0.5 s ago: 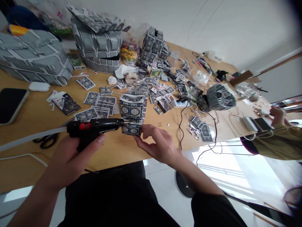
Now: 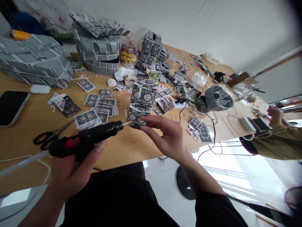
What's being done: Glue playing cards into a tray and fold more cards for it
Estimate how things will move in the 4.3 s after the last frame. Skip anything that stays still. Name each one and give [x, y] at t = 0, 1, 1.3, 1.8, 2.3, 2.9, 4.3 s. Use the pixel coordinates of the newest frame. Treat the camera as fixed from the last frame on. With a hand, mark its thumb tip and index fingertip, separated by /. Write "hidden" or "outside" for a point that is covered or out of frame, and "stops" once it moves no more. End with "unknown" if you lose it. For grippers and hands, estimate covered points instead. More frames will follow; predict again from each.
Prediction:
black hot glue gun: [101, 131] [119, 133] [118, 133] [117, 132] [112, 133] [115, 134] [92, 133]
tray of glued playing cards: [142, 103] [152, 97] stops
right hand: [143, 129]/[141, 120] [153, 118]/[152, 108] [153, 118]/[152, 109] [153, 119]/[151, 110] [153, 119]/[151, 110] [152, 120]/[151, 110] [155, 119]/[152, 109]

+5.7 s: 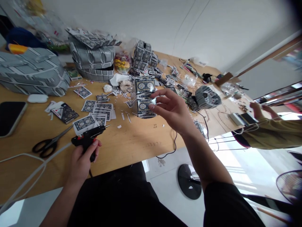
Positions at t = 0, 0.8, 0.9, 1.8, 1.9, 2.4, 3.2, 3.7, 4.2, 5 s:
black hot glue gun: [89, 136] [90, 136] [90, 136] [89, 119] [91, 111] [84, 107] [88, 108] stops
tray of glued playing cards: [144, 97] [148, 98] [150, 99] [142, 109] stops
left hand: [99, 141]/[99, 144] [100, 141]/[101, 145] [100, 141]/[101, 145] [98, 125]/[100, 130] [100, 117]/[101, 122] [92, 113]/[93, 117] [93, 114]/[96, 117] stops
right hand: [148, 107]/[153, 99] [156, 107]/[167, 85] [156, 108]/[167, 85] [148, 130]/[149, 132] [132, 143]/[133, 143] [98, 142]/[99, 141] [103, 131]/[102, 134] [103, 135]/[101, 137] [103, 137]/[100, 138] [103, 138]/[101, 137]

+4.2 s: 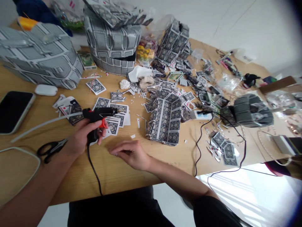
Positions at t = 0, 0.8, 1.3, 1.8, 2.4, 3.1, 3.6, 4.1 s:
black hot glue gun: [98, 115] [99, 115] [100, 116] [100, 116] [102, 117] stops
left hand: [102, 122]/[106, 125] [103, 123]/[107, 126] [104, 124]/[108, 127] [105, 124]/[108, 127] [105, 125]/[109, 128] stops
right hand: [113, 155]/[109, 155] [113, 156]/[111, 152] [113, 155]/[111, 155] [113, 158]/[112, 157] [113, 158]/[114, 149] [114, 155]/[117, 153] [111, 165]/[116, 157] [113, 155]/[113, 154]

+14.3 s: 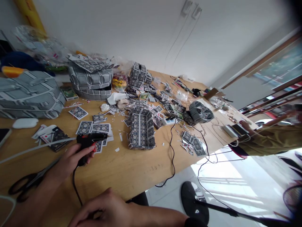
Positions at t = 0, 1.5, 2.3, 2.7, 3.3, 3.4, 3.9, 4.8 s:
black hot glue gun: [90, 139] [89, 140] [89, 140] [81, 138] [82, 138] [82, 138] [82, 137] [76, 136]
left hand: [95, 147]/[95, 149] [94, 146]/[95, 149] [94, 146]/[94, 150] [87, 142]/[89, 147] [87, 143]/[90, 147] [88, 143]/[91, 147] [88, 142]/[91, 145] [81, 136]/[86, 141]
right hand: outside [127, 155]/[132, 157] [115, 167]/[117, 156] [109, 167]/[106, 169] [105, 170]/[98, 174] [105, 170]/[98, 173] [107, 156]/[102, 154] [101, 150]/[101, 142]

